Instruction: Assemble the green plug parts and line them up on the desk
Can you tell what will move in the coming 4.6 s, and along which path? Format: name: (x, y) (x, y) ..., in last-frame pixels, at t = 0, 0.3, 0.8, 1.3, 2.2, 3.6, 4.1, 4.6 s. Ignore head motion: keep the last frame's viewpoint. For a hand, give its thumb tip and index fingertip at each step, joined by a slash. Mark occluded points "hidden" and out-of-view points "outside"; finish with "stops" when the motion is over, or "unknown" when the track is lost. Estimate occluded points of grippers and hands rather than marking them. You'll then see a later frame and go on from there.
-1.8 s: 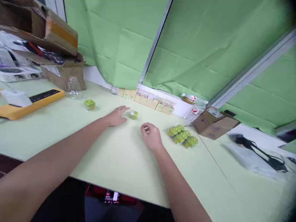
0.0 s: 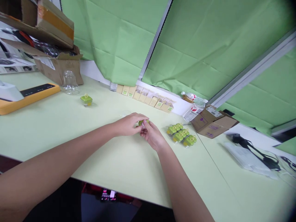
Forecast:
green plug cap: (140, 123) (141, 123) (140, 122) (139, 123) (136, 121) (138, 127) (137, 125) (135, 120)
left hand: (143, 126)/(151, 120) (142, 129)/(149, 120) (142, 129)/(149, 122) (140, 124)/(145, 121) (138, 123)/(141, 122) (145, 119)/(145, 124) (144, 116)/(144, 121) (140, 114)/(141, 119)
right hand: (144, 120)/(143, 123) (143, 120)/(142, 124) (140, 123)/(140, 125) (143, 125)/(142, 128) (146, 127)/(149, 128) (142, 126)/(138, 125) (145, 123)/(141, 123) (149, 121)/(148, 120)

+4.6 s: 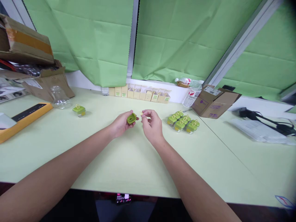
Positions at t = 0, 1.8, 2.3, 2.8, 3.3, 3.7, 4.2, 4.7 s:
green plug cap: (131, 118) (134, 124) (133, 120) (138, 116) (140, 116) stops
left hand: (134, 111)/(136, 116) (143, 112)/(141, 120) (134, 113)/(137, 116) (142, 115)/(142, 118) stops
right hand: (143, 116)/(143, 115) (148, 114)/(148, 120) (139, 120)/(138, 120) (141, 118)/(140, 118) stops

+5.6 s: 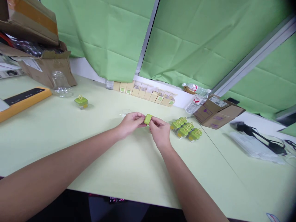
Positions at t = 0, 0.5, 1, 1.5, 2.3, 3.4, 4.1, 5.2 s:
green plug cap: (148, 119) (146, 119) (148, 119) (146, 119) (146, 120) (139, 109) (142, 114) (142, 114)
white plug insert: hidden hidden hidden hidden hidden (147, 124) (148, 117) (147, 116)
left hand: (147, 117)/(146, 119) (143, 119)/(143, 121) (146, 119)/(146, 120) (143, 118)/(144, 119) (141, 116)/(143, 119) (137, 106)/(137, 111) (142, 109)/(141, 113) (142, 111)/(142, 115)
right hand: (149, 120)/(146, 117) (147, 119)/(144, 117) (149, 119)/(146, 116) (148, 118)/(144, 117) (145, 121)/(146, 120) (145, 128)/(145, 123) (147, 120)/(149, 115) (144, 121)/(148, 113)

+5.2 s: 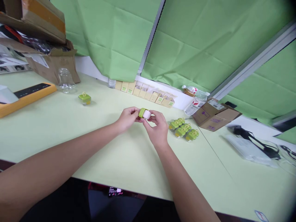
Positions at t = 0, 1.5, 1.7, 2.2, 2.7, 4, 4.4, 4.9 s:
green plug cap: (142, 113) (142, 112) (143, 112) (142, 113) (144, 116) (145, 119) (140, 124) (143, 125)
left hand: (143, 110)/(142, 114) (145, 110)/(143, 113) (146, 109)/(143, 113) (145, 111)/(142, 114) (145, 113)/(143, 116) (144, 133)/(145, 119) (144, 134)/(146, 119) (144, 128)/(148, 122)
right hand: (144, 120)/(148, 112) (144, 119)/(148, 111) (144, 119)/(149, 110) (147, 117)/(147, 112) (151, 119)/(148, 113) (148, 116)/(147, 116) (142, 121)/(140, 121) (144, 122)/(143, 124)

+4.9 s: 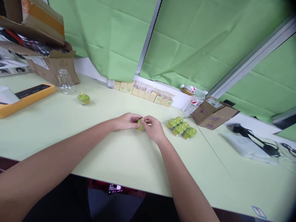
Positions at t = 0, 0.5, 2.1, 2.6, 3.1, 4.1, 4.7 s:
green plug cap: (141, 124) (141, 125) (187, 137) stops
green plug cap: (84, 97) (84, 97) (84, 97) (84, 97) (84, 97) (142, 123) (147, 121)
small clear plastic cup: (140, 128) (140, 128) (185, 141) stops
small clear plastic cup: (85, 102) (85, 102) (85, 102) (85, 102) (100, 109) (137, 123) (131, 114)
left hand: (142, 126)/(146, 121) (142, 126)/(144, 122) (140, 127)/(140, 127) (139, 127)/(140, 128) (105, 96)/(102, 90) (143, 130)/(147, 120) (133, 118)/(134, 110)
right hand: (141, 120)/(141, 122) (142, 121)/(141, 122) (189, 135)/(190, 135) (189, 133)/(189, 132) (176, 120)/(175, 121) (145, 119)/(144, 122) (146, 121)/(148, 119)

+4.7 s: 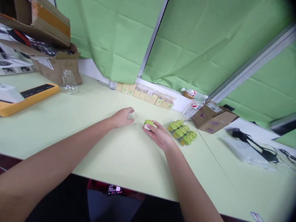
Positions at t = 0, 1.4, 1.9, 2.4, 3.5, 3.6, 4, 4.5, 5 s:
green plug cap: (149, 123) (143, 127) (144, 123) (143, 120) (143, 120) (144, 120) (146, 123) stops
left hand: (134, 120)/(135, 112) (142, 135)/(153, 134) (147, 132)/(152, 123) (146, 127)/(147, 116) (147, 125)/(146, 121) (148, 126)/(146, 121) (147, 130)/(150, 122) (147, 130)/(150, 123) (146, 127)/(149, 121)
right hand: (148, 124)/(149, 122) (145, 128)/(143, 130) (150, 126)/(148, 129) (148, 127)/(149, 121) (148, 131)/(145, 122) (149, 127)/(146, 121) (147, 123)/(146, 124) stops

